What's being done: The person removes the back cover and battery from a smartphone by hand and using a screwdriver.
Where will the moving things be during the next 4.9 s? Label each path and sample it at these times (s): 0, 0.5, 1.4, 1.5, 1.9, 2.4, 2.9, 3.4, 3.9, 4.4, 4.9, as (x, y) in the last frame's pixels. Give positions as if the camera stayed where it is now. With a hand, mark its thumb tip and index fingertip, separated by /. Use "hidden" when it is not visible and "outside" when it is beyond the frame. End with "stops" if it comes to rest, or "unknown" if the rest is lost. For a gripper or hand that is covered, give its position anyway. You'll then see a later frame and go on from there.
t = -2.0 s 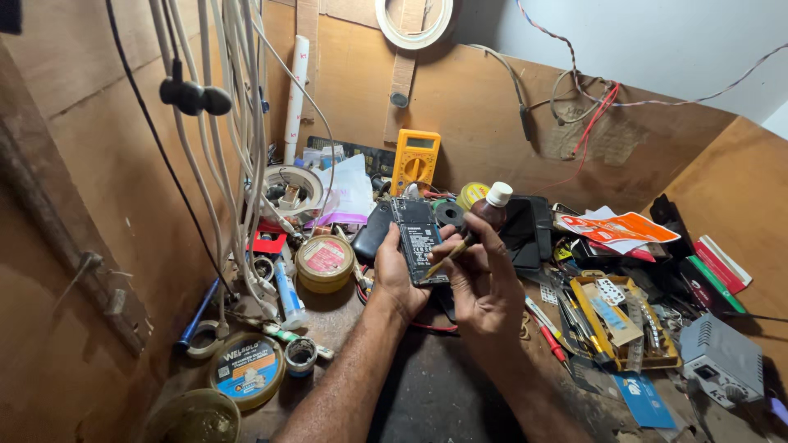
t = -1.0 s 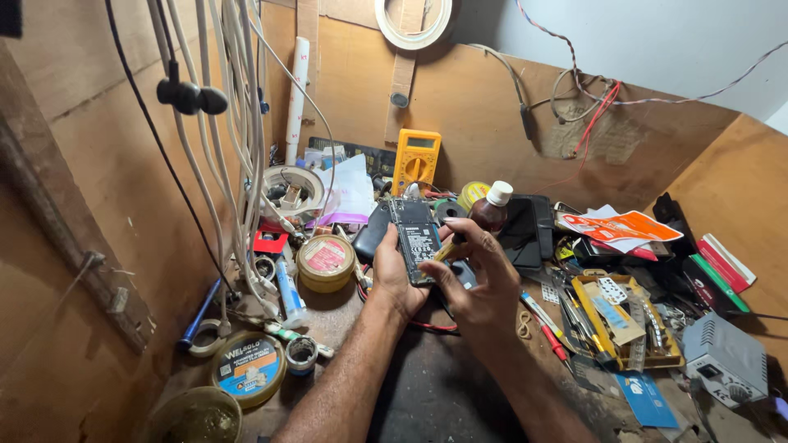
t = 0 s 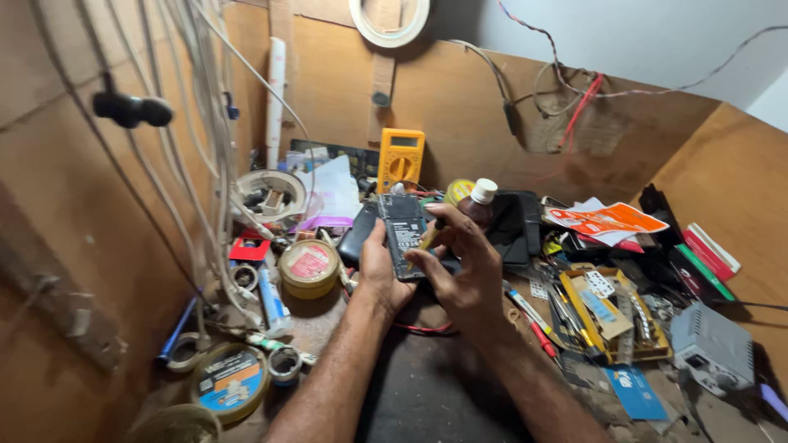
yellow precision screwdriver with black cap: (428, 235) (429, 246) (426, 246) (427, 244) (430, 247) (432, 249) (431, 245) (430, 252) (449, 242) (469, 250) (465, 248)
left hand: (379, 222)/(415, 212) (380, 221)/(417, 210) (380, 217)/(418, 211) (380, 217)/(421, 215) (383, 218)/(421, 217) (384, 218)/(421, 212) (384, 219)/(425, 213) (383, 223)/(419, 214) (381, 221)/(417, 211) (367, 218)/(413, 207) (362, 213)/(404, 202)
right hand: (414, 252)/(431, 208) (418, 251)/(431, 209) (422, 251)/(439, 211) (418, 249)/(438, 211) (420, 253)/(443, 220) (424, 246)/(438, 209) (426, 253)/(440, 208) (427, 251)/(439, 207) (448, 238)/(471, 195) (466, 242)/(484, 212) (452, 255)/(458, 242)

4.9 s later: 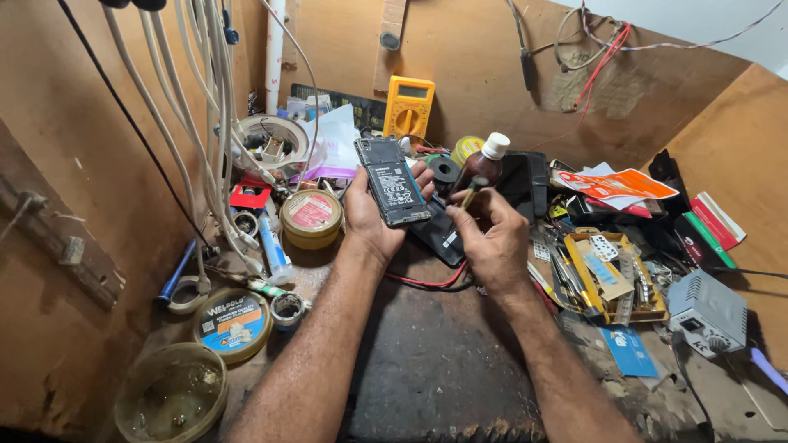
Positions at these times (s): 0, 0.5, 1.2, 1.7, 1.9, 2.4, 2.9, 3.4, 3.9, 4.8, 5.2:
opened black smartphone with exposed battery: (393, 181) (395, 181) (402, 183) (401, 184) (400, 184) (400, 187) (400, 191) (404, 195) stops
yellow precision screwdriver with black cap: (468, 201) (481, 201) (470, 194) (463, 198) (462, 199) (451, 198) stops
left hand: (362, 163)/(406, 153) (363, 165)/(410, 156) (366, 168)/(417, 160) (366, 168)/(415, 158) (365, 168)/(415, 158) (366, 170)/(415, 161) (365, 173)/(413, 162) (370, 175)/(421, 169) stops
right hand: (454, 207)/(462, 194) (476, 192)/(475, 195) (458, 196)/(496, 154) (450, 202)/(482, 163) (446, 204)/(479, 166) (433, 207)/(467, 160) (427, 212)/(464, 165) (435, 209)/(463, 160) (425, 212)/(456, 165) (432, 212)/(462, 166) (433, 204)/(461, 161)

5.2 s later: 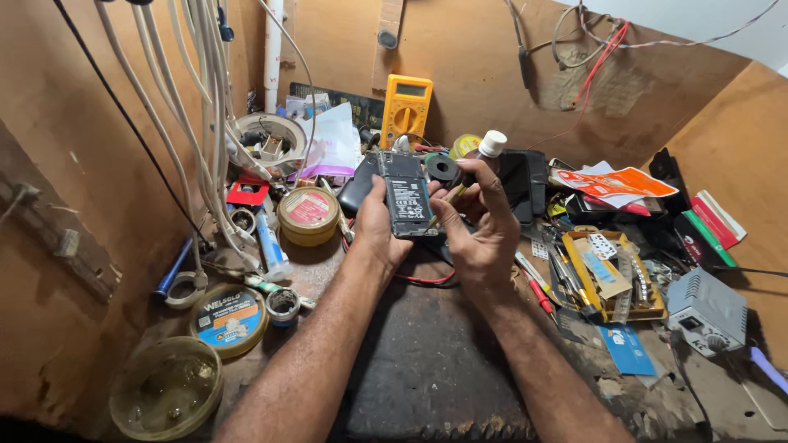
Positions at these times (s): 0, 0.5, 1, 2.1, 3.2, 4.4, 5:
yellow precision screwdriver with black cap: (449, 198) (450, 200) (451, 200) (456, 202) (487, 196) (491, 200) (502, 192)
left hand: (373, 179)/(418, 172) (371, 177)/(420, 172) (374, 177)/(425, 175) (376, 179)/(424, 175) (370, 180)/(419, 174) (367, 180)/(416, 173) (431, 211)/(421, 165)
right hand: (433, 203)/(460, 160) (444, 201)/(467, 159) (442, 205)/(464, 162) (451, 198)/(470, 161) (486, 190)/(515, 154) (477, 195)/(481, 195) (490, 185)/(506, 174)

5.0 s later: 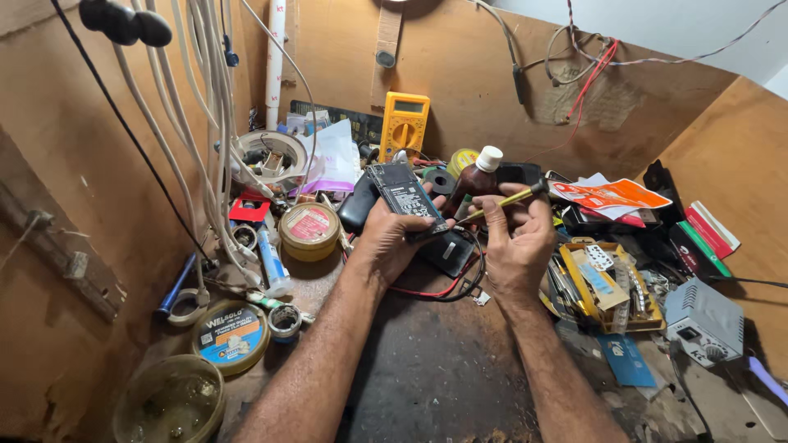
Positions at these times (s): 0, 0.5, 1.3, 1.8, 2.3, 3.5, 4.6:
yellow precision screwdriver with black cap: (499, 204) (497, 203) (487, 206) (481, 206) (471, 208) stops
right hand: (487, 198)/(502, 187) (482, 201)/(538, 166) (471, 207)/(518, 168) (464, 209)/(501, 168) (457, 213)/(488, 172) stops

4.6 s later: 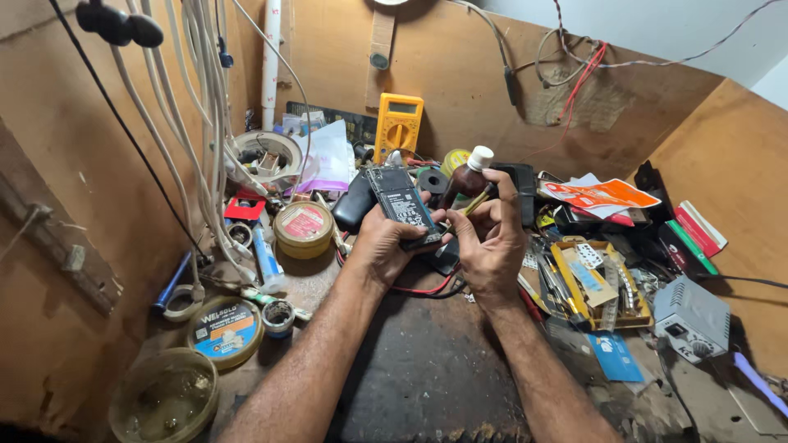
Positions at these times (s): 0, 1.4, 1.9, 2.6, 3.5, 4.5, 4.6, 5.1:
opened black smartphone with exposed battery: (401, 207) (420, 209) (416, 213) (408, 211) (405, 202) (408, 220) (409, 219) (412, 230)
yellow precision screwdriver with black cap: (468, 208) (485, 209) (482, 214) (485, 207) (501, 206) (480, 206) (474, 206) (444, 223)
left hand: (420, 234)/(418, 190) (437, 232)/(433, 195) (432, 237)/(437, 205) (426, 226)/(424, 192) (384, 180)/(419, 186) (407, 212)/(381, 194) (409, 213)/(383, 197) (415, 221)/(386, 204)
right hand: (450, 212)/(486, 170) (466, 217)/(506, 185) (466, 219)/(498, 177) (473, 208)/(528, 166) (488, 209)/(532, 173) (468, 218)/(493, 184) (463, 218)/(488, 182) (440, 232)/(444, 205)

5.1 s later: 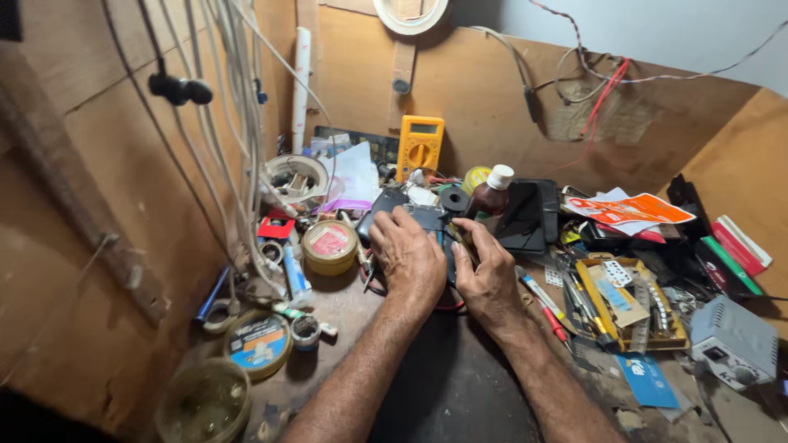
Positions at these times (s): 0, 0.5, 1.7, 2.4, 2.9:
opened black smartphone with exposed battery: (430, 244) (420, 257) stops
yellow precision screwdriver with black cap: (459, 236) (436, 228) (451, 227) (438, 236) (441, 236)
left hand: (432, 235)/(404, 218) (381, 265)/(355, 231) (178, 337)/(170, 338) (209, 343)/(200, 339) (260, 372)/(249, 373)
right hand: (455, 245)/(458, 219) (442, 240)/(435, 212) (449, 234)/(453, 207) (424, 242)/(439, 214) (425, 245)/(440, 216)

